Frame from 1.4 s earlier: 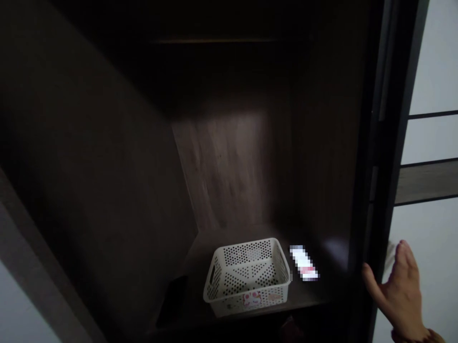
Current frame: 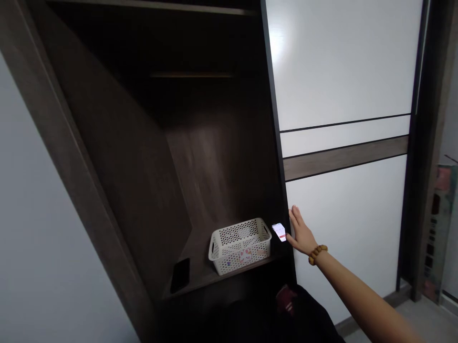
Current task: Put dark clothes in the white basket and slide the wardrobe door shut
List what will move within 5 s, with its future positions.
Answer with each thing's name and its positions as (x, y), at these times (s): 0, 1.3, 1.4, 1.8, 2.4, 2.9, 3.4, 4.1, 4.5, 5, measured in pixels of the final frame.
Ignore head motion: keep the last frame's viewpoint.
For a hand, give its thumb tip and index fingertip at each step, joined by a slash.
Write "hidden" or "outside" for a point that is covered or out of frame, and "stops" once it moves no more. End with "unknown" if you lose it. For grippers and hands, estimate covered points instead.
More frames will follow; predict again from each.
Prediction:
white sliding wardrobe door with brown stripe: (347, 158) (326, 160) (326, 158) (323, 159) (317, 161) (309, 161) (299, 164) (285, 165) stops
right hand: (287, 233)/(288, 211) (262, 255)/(252, 231) (261, 255)/(252, 231) (257, 257)/(248, 231) (346, 211)/(351, 197) (339, 216)/(339, 201) (340, 215)/(342, 199) (333, 216)/(335, 200) (332, 216)/(333, 200) (344, 212)/(345, 237)

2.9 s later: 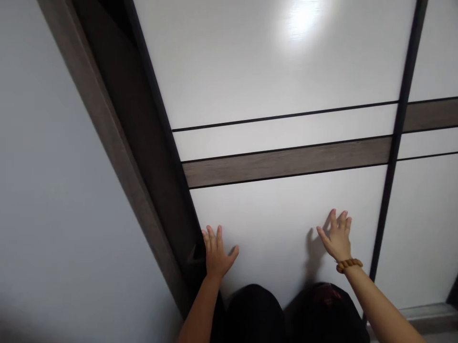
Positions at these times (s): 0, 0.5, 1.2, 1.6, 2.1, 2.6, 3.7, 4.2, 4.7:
white sliding wardrobe door with brown stripe: (290, 162) (283, 163) (266, 163) (261, 163) (260, 163) (260, 163) (282, 160) (293, 161) (303, 160)
left hand: (235, 244)/(220, 228) (230, 245)/(207, 230) (229, 240)/(206, 233) (226, 239)/(206, 233) (241, 241)/(248, 266) (242, 236)/(221, 228) (230, 242)/(217, 221) (244, 243)/(233, 220) (236, 249)/(219, 229)
right hand: (320, 230)/(333, 212) (332, 228)/(342, 210) (322, 227)/(332, 209) (318, 227)/(329, 209) (323, 229)/(320, 256) (310, 237)/(307, 222) (307, 230)/(305, 209) (251, 245)/(247, 221) (265, 240)/(259, 222)

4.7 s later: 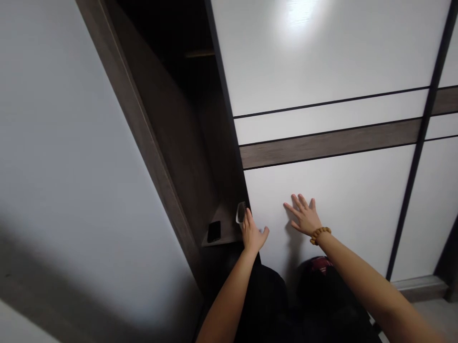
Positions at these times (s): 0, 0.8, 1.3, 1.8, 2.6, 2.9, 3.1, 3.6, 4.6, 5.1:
white perforated plastic basket: (240, 213) (240, 213) (240, 213) (240, 213) (248, 199) (250, 197) (251, 191) (254, 187) (259, 193) (259, 193)
black folded fabric bundle: hidden hidden hidden (270, 238) (255, 210) (256, 204) (256, 195) (256, 188) stops
white sliding wardrobe door with brown stripe: (333, 144) (352, 144) (349, 147) (314, 146) (314, 146) (314, 146) (314, 146) (314, 146) (314, 146) (364, 140)
left hand: (264, 228)/(247, 210) (268, 318)/(273, 300) unknown
right hand: (290, 221)/(284, 204) (275, 226)/(291, 207) (291, 222)/(298, 210) (268, 213)/(270, 209) (258, 199)/(267, 192) (255, 197)/(263, 189) (255, 190)/(263, 182) (255, 182)/(263, 177) (259, 194)/(262, 182) (297, 209)/(317, 195)

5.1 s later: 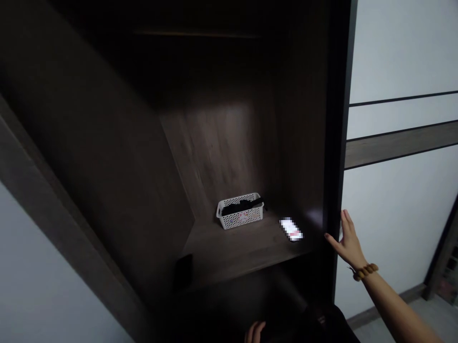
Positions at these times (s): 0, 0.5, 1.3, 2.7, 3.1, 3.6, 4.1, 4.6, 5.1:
white sliding wardrobe door with brown stripe: (401, 145) (391, 149) (375, 156) (344, 153) (335, 154) (321, 156) (314, 158) (312, 157) (309, 158)
right hand: (327, 234)/(340, 211) (321, 242)/(330, 218) (296, 268)/(288, 239) (387, 230)/(385, 209) (387, 233)/(381, 213) (383, 234)/(377, 214) (379, 236)/(376, 216) (382, 238)/(379, 217) (391, 257)/(375, 234)

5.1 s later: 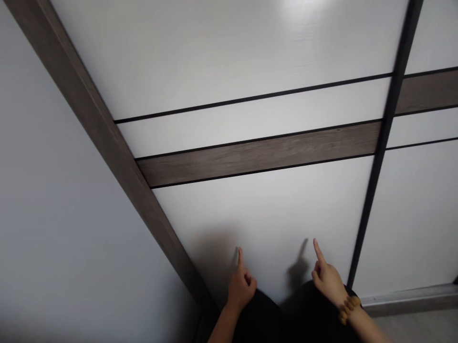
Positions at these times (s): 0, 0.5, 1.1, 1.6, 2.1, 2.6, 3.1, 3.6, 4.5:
white sliding wardrobe door with brown stripe: (262, 155) (265, 155) (274, 154) (284, 154) (273, 158) (252, 165) (266, 160) (246, 170) (246, 170)
left hand: (249, 277)/(238, 250) (232, 234)/(208, 219) (228, 235)/(208, 221) (201, 234)/(173, 228) (199, 241)/(178, 230) (195, 245)/(189, 231) (205, 230)/(207, 219) (208, 211)/(208, 204) (215, 191)/(215, 192)
right hand: (314, 270)/(314, 244) (303, 229)/(307, 209) (307, 228)/(309, 210) (303, 234)/(313, 214) (237, 253)/(236, 234) (197, 256)/(203, 235) (226, 236)/(236, 222) (223, 222)/(222, 211) unknown

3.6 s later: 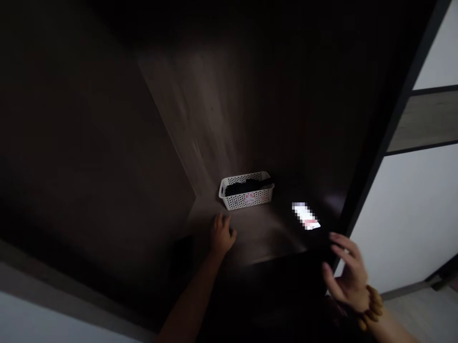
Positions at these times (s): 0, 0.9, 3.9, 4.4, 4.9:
white perforated plastic basket: (246, 191) (244, 187) (313, 331) stops
left hand: (232, 230)/(228, 215) (227, 193)/(225, 194) outside outside (448, 299)/outside

